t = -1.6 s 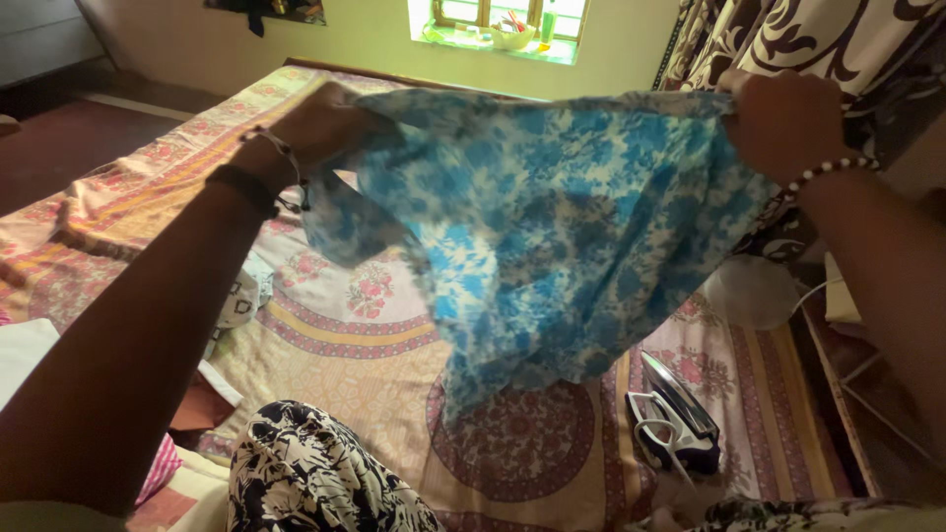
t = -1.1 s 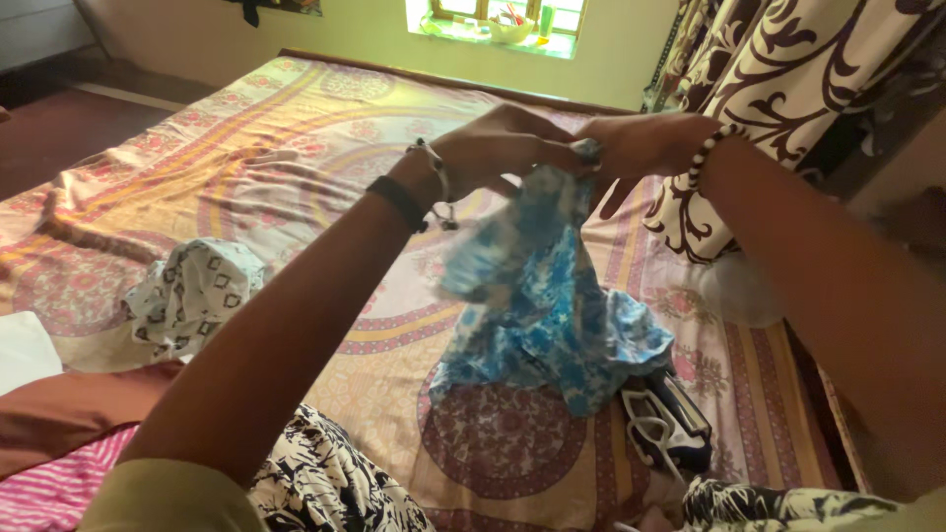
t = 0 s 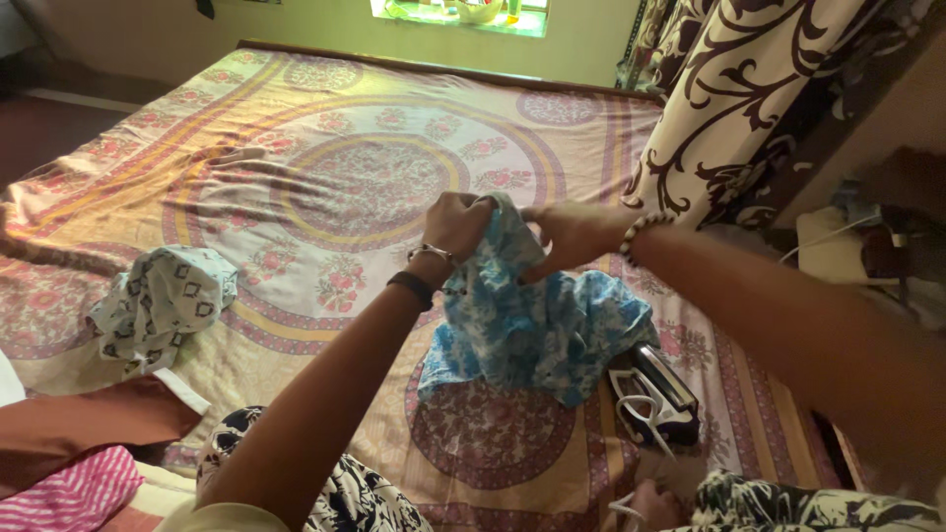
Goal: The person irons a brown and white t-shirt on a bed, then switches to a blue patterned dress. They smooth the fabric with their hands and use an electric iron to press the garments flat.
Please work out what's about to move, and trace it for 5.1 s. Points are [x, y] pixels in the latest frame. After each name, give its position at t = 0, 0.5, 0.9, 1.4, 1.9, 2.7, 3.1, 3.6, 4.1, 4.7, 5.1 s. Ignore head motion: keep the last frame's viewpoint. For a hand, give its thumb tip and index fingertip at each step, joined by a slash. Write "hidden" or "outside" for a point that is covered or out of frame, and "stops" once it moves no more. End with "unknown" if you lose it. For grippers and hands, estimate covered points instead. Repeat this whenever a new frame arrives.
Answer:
blue floral dress: [517, 318] [531, 275] [539, 244] [495, 283] [506, 350] [503, 300] [477, 106] [449, 238] [447, 255] [460, 260] [450, 256]
left hand: [492, 197]/[483, 219] [486, 238]/[444, 249] [420, 208]/[423, 223] [370, 275]/[380, 241] [475, 346]/[447, 312] [407, 273]/[405, 264] [354, 108]/[349, 107] [346, 345]/[361, 340] [340, 376]/[353, 371] [348, 337]/[343, 349] [342, 323]/[346, 328]
right hand: [527, 283]/[516, 228] [589, 124]/[577, 127] [608, 86]/[600, 93] [645, 237]/[678, 222] [591, 336]/[591, 285] [569, 313]/[561, 323] [585, 184]/[586, 181] [571, 351]/[556, 346] [590, 362]/[594, 366] [386, 351]/[395, 325] [360, 321]/[369, 320]

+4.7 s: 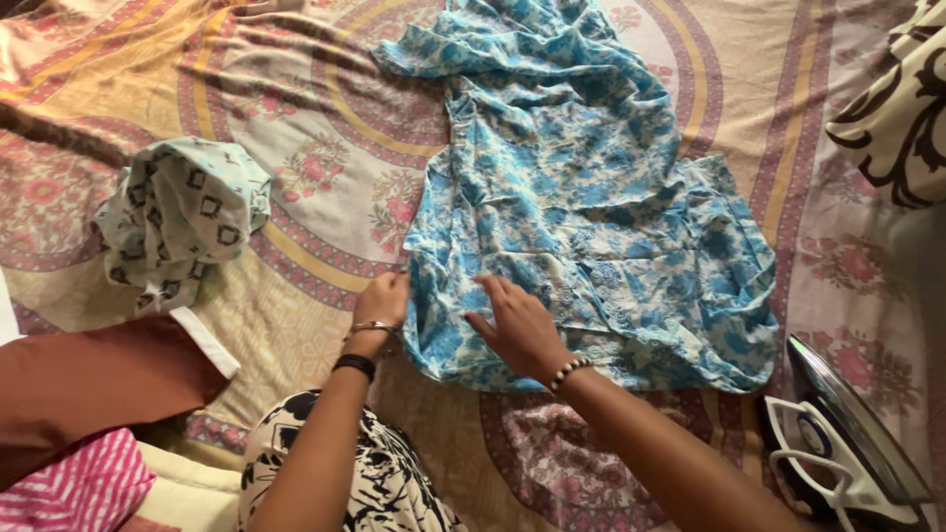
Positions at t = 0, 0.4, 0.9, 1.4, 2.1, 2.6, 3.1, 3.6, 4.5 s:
blue floral dress: [569, 192] [558, 187] [548, 175] [538, 182] [544, 201] [562, 198] [576, 190] [568, 192] [581, 184]
left hand: [407, 270]/[399, 281] [402, 257]/[405, 260] [427, 261]/[442, 263] [302, 202]/[319, 197] [212, 275]/[156, 306] [455, 282]/[440, 236] [475, 305]/[447, 259] [570, 335]/[550, 268] [771, 203]/[768, 214]
right hand: [465, 316]/[476, 277] [430, 267]/[441, 264] [449, 278]/[451, 276] [425, 274]/[430, 256] [482, 406]/[466, 349] [483, 441]/[483, 387] [631, 340]/[628, 323] [738, 296]/[769, 277] [870, 231]/[787, 223]

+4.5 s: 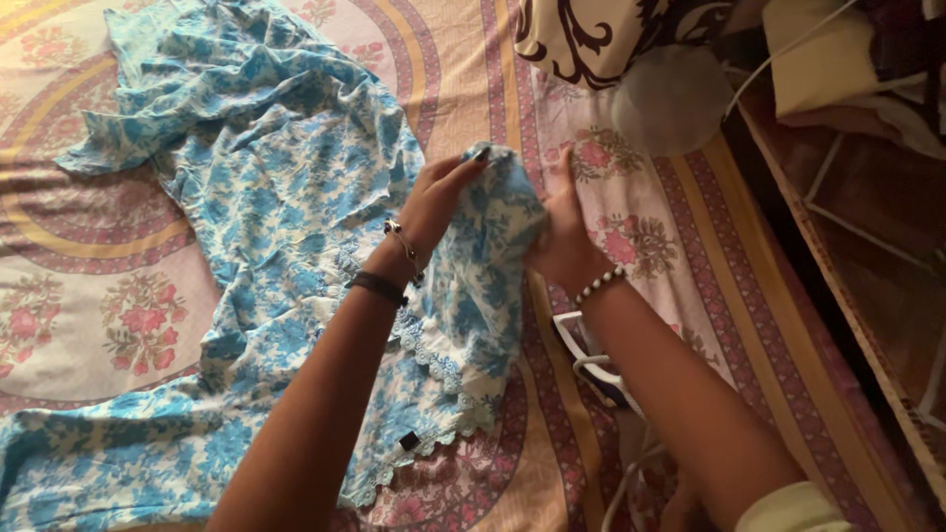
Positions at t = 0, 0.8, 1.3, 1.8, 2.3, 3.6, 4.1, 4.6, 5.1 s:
blue floral dress: [288, 229] [323, 220] [319, 223] [317, 225] [323, 235] [319, 259] [300, 262] [298, 258] [328, 251]
electric iron: [594, 362] [594, 362] [594, 362] [594, 362] [594, 362] [551, 312] [408, 380] [345, 383] [288, 413]
left hand: [475, 166]/[488, 174] [532, 150]/[527, 150] [552, 343]/[530, 282] [544, 383]/[538, 307] [552, 384]/[544, 305] [485, 389]/[486, 354] [369, 473]/[368, 468] [275, 379]/[275, 374] [259, 366]/[246, 370]
right hand: [565, 155]/[499, 178] [695, 127]/[701, 108] [690, 189]/[688, 193] [702, 183]/[755, 144] [600, 235]/[604, 212] [543, 287]/[543, 243] [418, 356]/[402, 313] [351, 353]/[360, 326] [299, 405]/[326, 385]

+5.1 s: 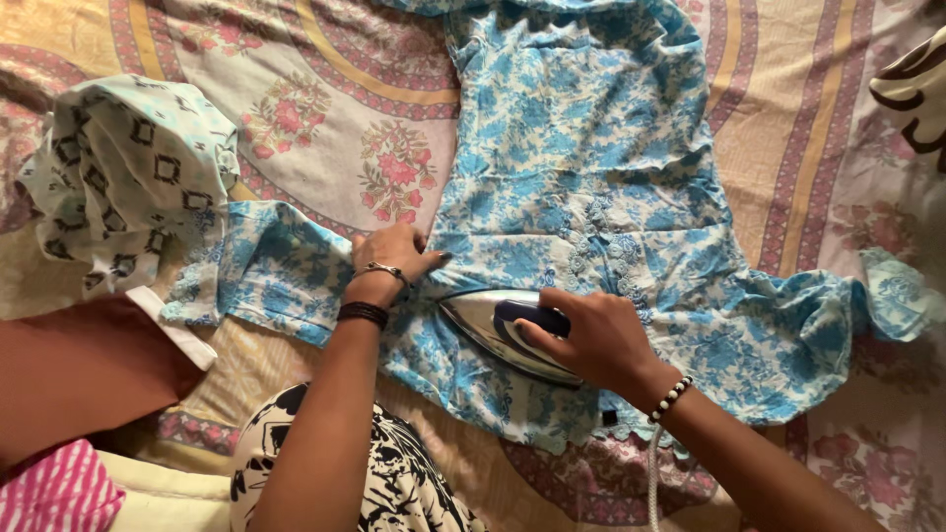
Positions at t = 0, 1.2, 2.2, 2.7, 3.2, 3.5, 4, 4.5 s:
electric iron: [520, 332] [503, 398] [485, 380] [510, 387] [514, 345] [522, 319] [508, 373] [496, 386]
left hand: [443, 258]/[421, 255] [160, 190]/[146, 181] [106, 245]/[85, 242] [304, 223]/[298, 193] [423, 246]/[401, 240] stops
right hand: [524, 327]/[542, 318] [513, 403]/[516, 379] [490, 373]/[507, 364] [522, 398]/[528, 370] [520, 337]/[532, 332] [527, 297]/[541, 311] [515, 371]/[534, 360] [511, 392]/[522, 373]

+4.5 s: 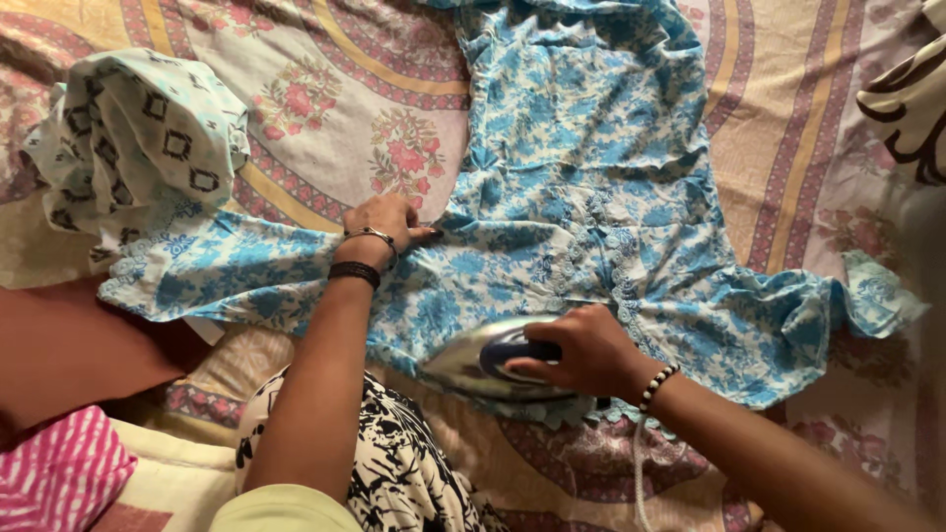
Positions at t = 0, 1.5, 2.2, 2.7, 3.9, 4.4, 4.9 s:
blue floral dress: [588, 163] [586, 157] [626, 185] [635, 211] [630, 202] [610, 197] [611, 192]
electric iron: [500, 362] [522, 331] [535, 383] [538, 392] [550, 314] [517, 358] [531, 382]
left hand: [433, 233]/[413, 226] [444, 217]/[419, 200] [410, 386]/[410, 370] [429, 372]/[414, 360] [454, 322]/[445, 303] [425, 267]/[388, 226] [420, 257]/[383, 227]
right hand: [514, 367]/[524, 352] [523, 323]/[541, 316] [543, 392]/[545, 371] [542, 389]/[548, 372] [551, 284]/[558, 293] [521, 347]/[546, 351] [536, 385]/[549, 367]

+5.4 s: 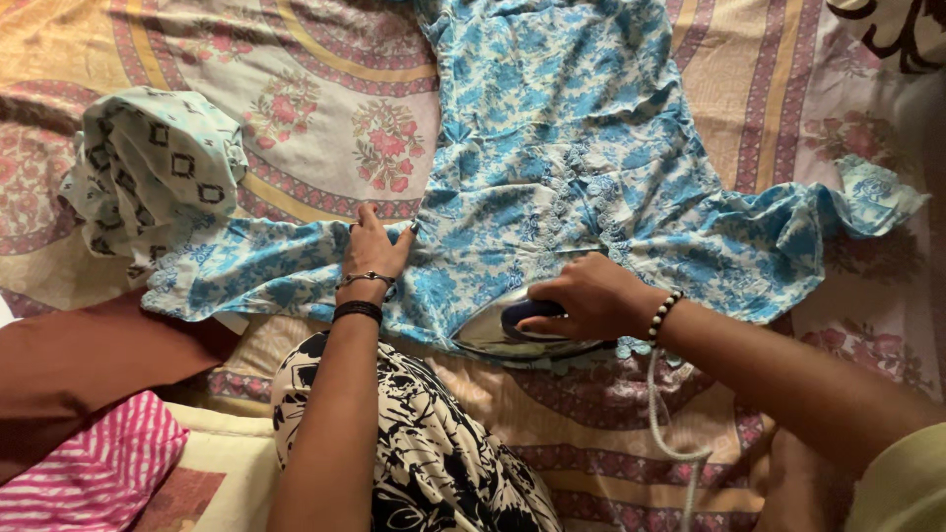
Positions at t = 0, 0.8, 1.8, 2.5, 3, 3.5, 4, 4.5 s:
electric iron: [520, 325] [539, 278] [512, 318] [511, 282] [507, 318] [524, 292] [524, 264] [533, 299]
left hand: [409, 234]/[367, 211] [414, 240]/[377, 212] [414, 240]/[390, 216] stops
right hand: [528, 327]/[544, 312] [533, 240]/[558, 261] [509, 308]/[538, 302] [507, 255]/[532, 275] [507, 304]/[529, 312] [516, 261]/[543, 288] [522, 221]/[544, 229] [538, 270]/[548, 260]

